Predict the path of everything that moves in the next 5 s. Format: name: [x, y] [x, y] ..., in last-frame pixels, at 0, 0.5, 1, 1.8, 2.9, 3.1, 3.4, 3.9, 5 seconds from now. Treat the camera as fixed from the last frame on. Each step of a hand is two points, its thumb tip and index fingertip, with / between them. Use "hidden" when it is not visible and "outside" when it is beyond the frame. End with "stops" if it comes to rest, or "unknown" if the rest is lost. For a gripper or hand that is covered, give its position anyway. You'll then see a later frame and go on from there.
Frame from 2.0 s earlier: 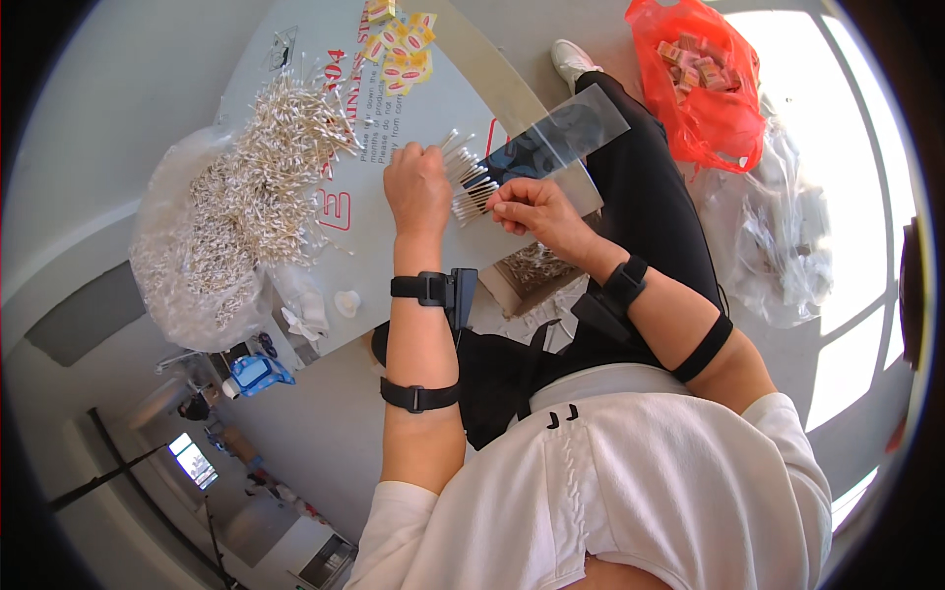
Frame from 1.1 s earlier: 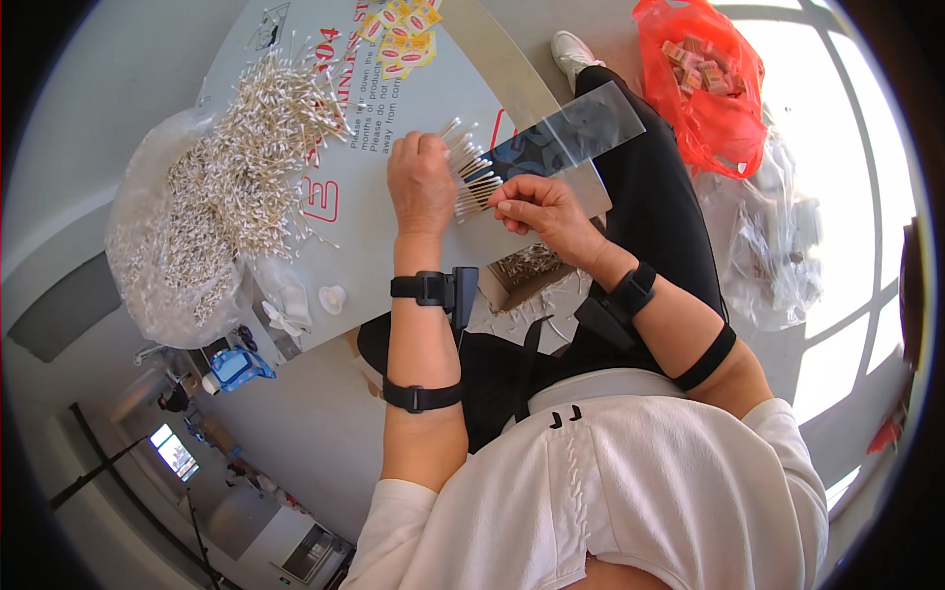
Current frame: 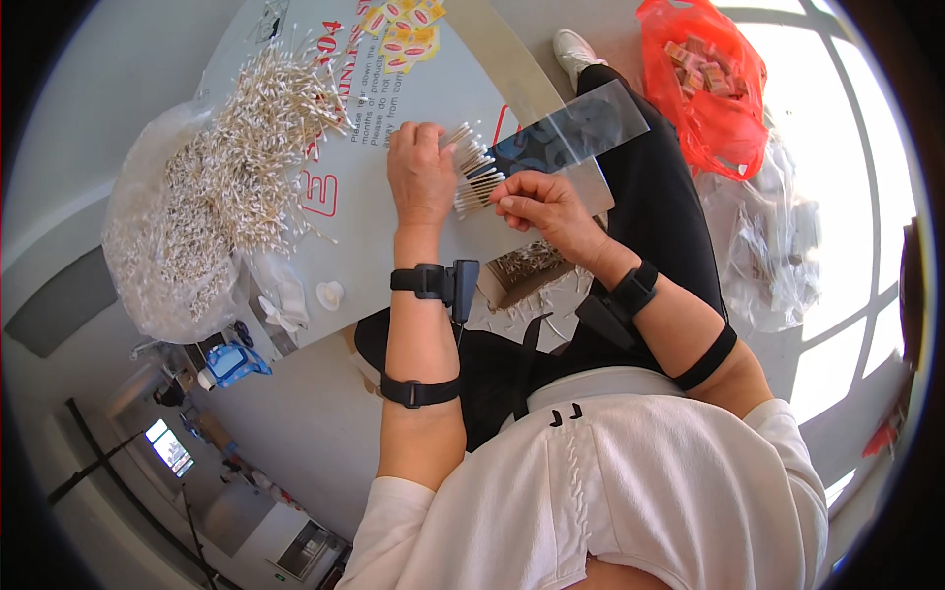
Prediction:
left hand: [448, 150]/[441, 131] [477, 169]/[447, 134] [401, 170]/[391, 141] [518, 189]/[454, 141] [514, 220]/[450, 184] [514, 224]/[456, 185] [514, 221]/[453, 184] [509, 225]/[459, 185] [487, 213]/[430, 188]
right hand: [501, 200]/[491, 201] [508, 183]/[499, 181] [483, 110]/[470, 90] [527, 116]/[506, 109] [511, 168]/[507, 159] [507, 167]/[508, 164] stops

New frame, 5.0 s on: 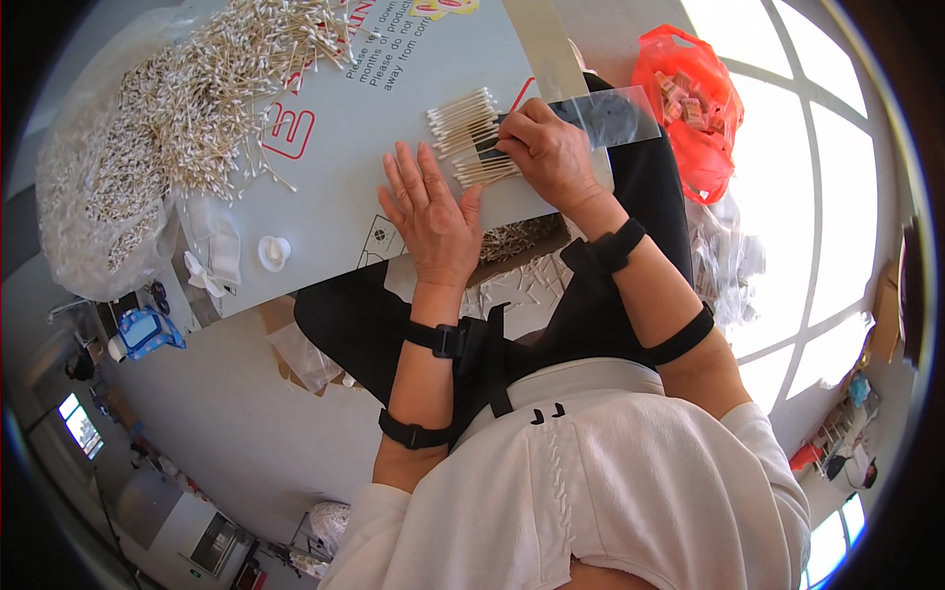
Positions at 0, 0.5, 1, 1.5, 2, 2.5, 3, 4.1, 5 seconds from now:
row of cotton swabs: [474, 140] [478, 137] [483, 135] [483, 134] [484, 132] [480, 130] [483, 131] stops
left hand: [477, 184]/[425, 144] [431, 123]/[403, 93] [483, 190]/[479, 178] [492, 190]/[492, 186] [440, 127]/[405, 98] [434, 118]/[412, 89] [408, 124]/[392, 94] [513, 192]/[488, 137] [519, 195]/[487, 137]
right hand: [506, 140]/[509, 133] [518, 101]/[514, 73] [546, 121]/[544, 104] [549, 122]/[540, 108] [529, 93]/[520, 67] [510, 85]/[507, 57] [523, 80]/[517, 60] [535, 151]/[531, 143] [530, 154]/[527, 142]

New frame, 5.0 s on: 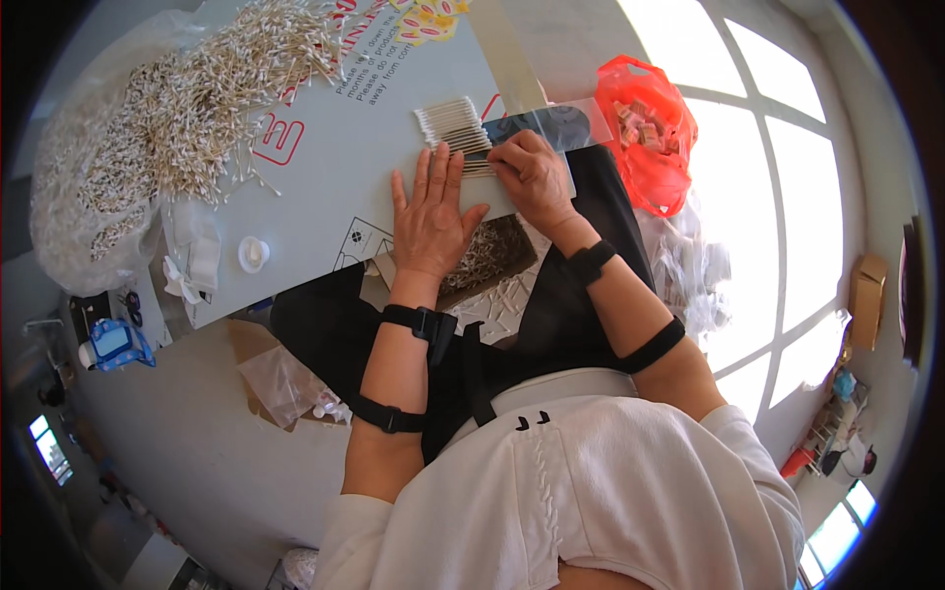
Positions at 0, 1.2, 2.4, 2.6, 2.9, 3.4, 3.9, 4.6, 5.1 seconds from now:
row of cotton swabs: [458, 140] [459, 141] [464, 150] [468, 153] [471, 155] [476, 156] [464, 159] [498, 142] [502, 142]
right hand: [496, 165]/[493, 155] [488, 141]/[486, 134] [479, 133]/[478, 125] [477, 132]/[476, 126] [478, 137]/[476, 131] [475, 109]/[476, 101] [497, 127]/[487, 109] [525, 108]/[519, 94] [524, 167]/[510, 114]

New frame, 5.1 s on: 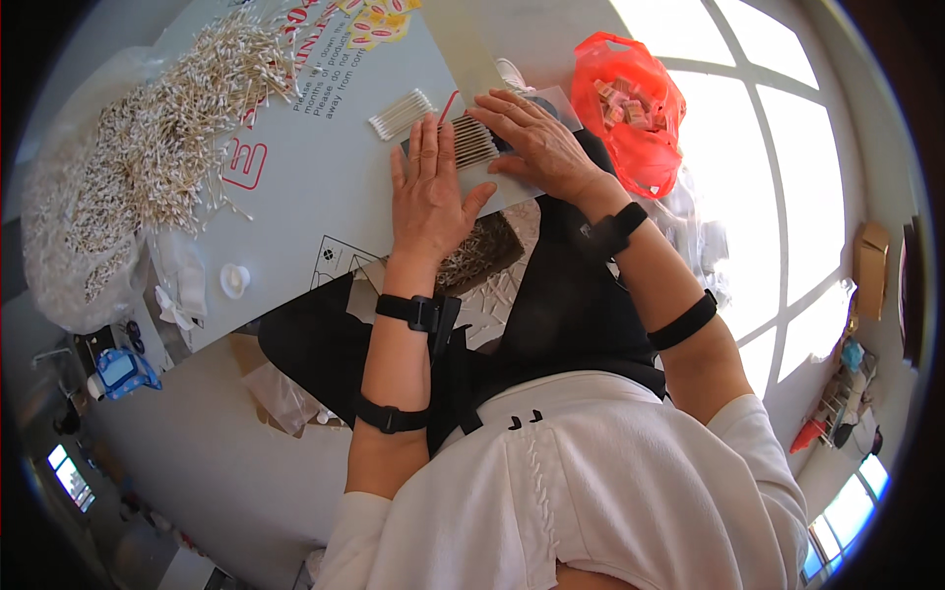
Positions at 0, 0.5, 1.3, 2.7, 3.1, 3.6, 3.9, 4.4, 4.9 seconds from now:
single cotton swab: hidden hidden [455, 174] [441, 237] hidden hidden hidden hidden hidden
left hand: [489, 180]/[443, 120] [477, 198]/[432, 130] [427, 198]/[424, 179] [383, 164]/[383, 165] [393, 140]/[392, 135] [437, 170]/[435, 169] [448, 173]/[448, 170] [435, 124]/[420, 97] [482, 153]/[444, 106]
right hand: [496, 162]/[475, 109] [497, 163]/[477, 106] [475, 171]/[477, 165] [454, 234]/[460, 228] [467, 214]/[473, 213] [529, 138]/[526, 140] [522, 143]/[521, 136] [491, 106]/[482, 88] [492, 145]/[479, 102]

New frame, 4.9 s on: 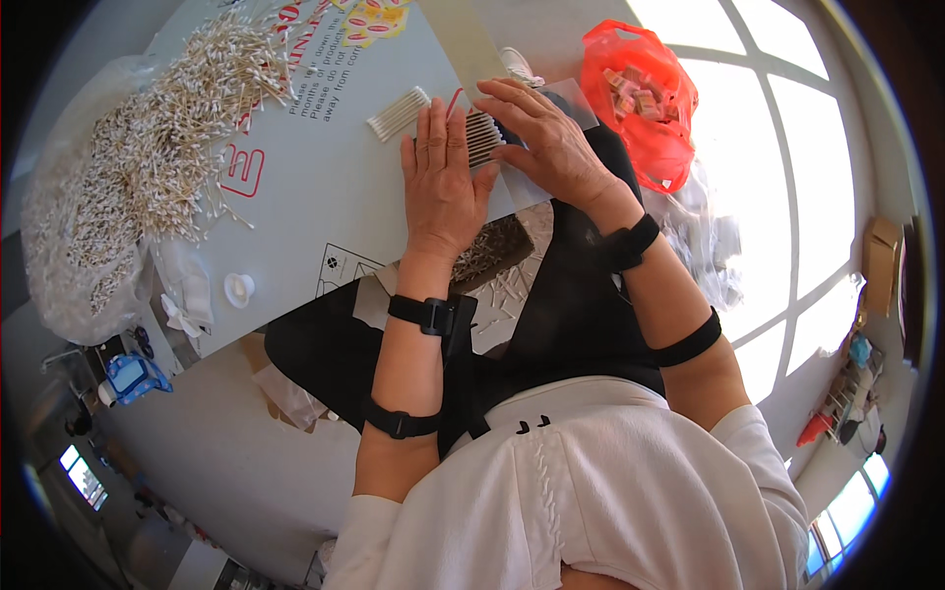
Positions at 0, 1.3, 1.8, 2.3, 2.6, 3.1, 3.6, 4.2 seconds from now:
row of cotton swabs: [477, 137] hidden [492, 128] [496, 129] [498, 130] [503, 131] [513, 125] [525, 128]
clear plastic sleeve: [564, 103] [564, 106] [572, 102] [570, 106] [572, 107] [541, 114] [544, 113] [555, 111]
dark flat strip: [499, 131] [499, 131] [499, 131] [499, 131] [499, 131] [493, 134] [502, 128] [470, 143]
right hand: [498, 145]/[483, 99] [491, 129]/[495, 128] [511, 121]/[524, 112] [506, 121]/[521, 122] [502, 115]/[524, 122] [541, 86]/[525, 95] [525, 98]/[515, 112] [530, 111]/[524, 119]

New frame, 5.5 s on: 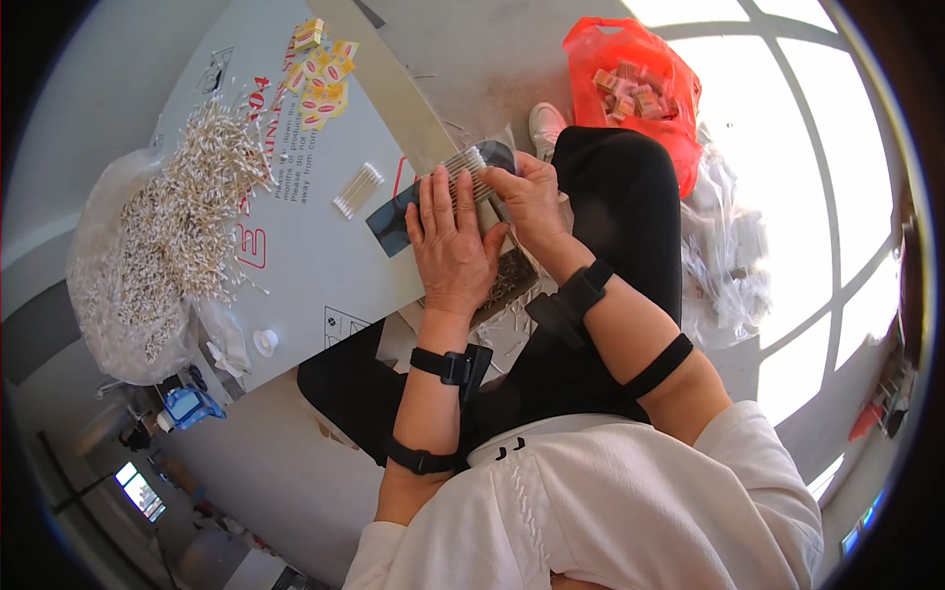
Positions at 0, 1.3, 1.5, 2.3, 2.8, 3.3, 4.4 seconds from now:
dark flat strip: [412, 212] [451, 189] [447, 192] stops
left hand: [504, 223]/[462, 172] [463, 195]/[425, 155] [462, 199]/[405, 167] [423, 202]/[420, 195] [429, 204]/[425, 198] stops
right hand: [484, 170]/[484, 173] [491, 160]/[487, 167] [488, 161]/[485, 167] [482, 172]/[483, 170] [482, 174]/[483, 171] [479, 173]/[483, 173] [466, 177]/[467, 169]

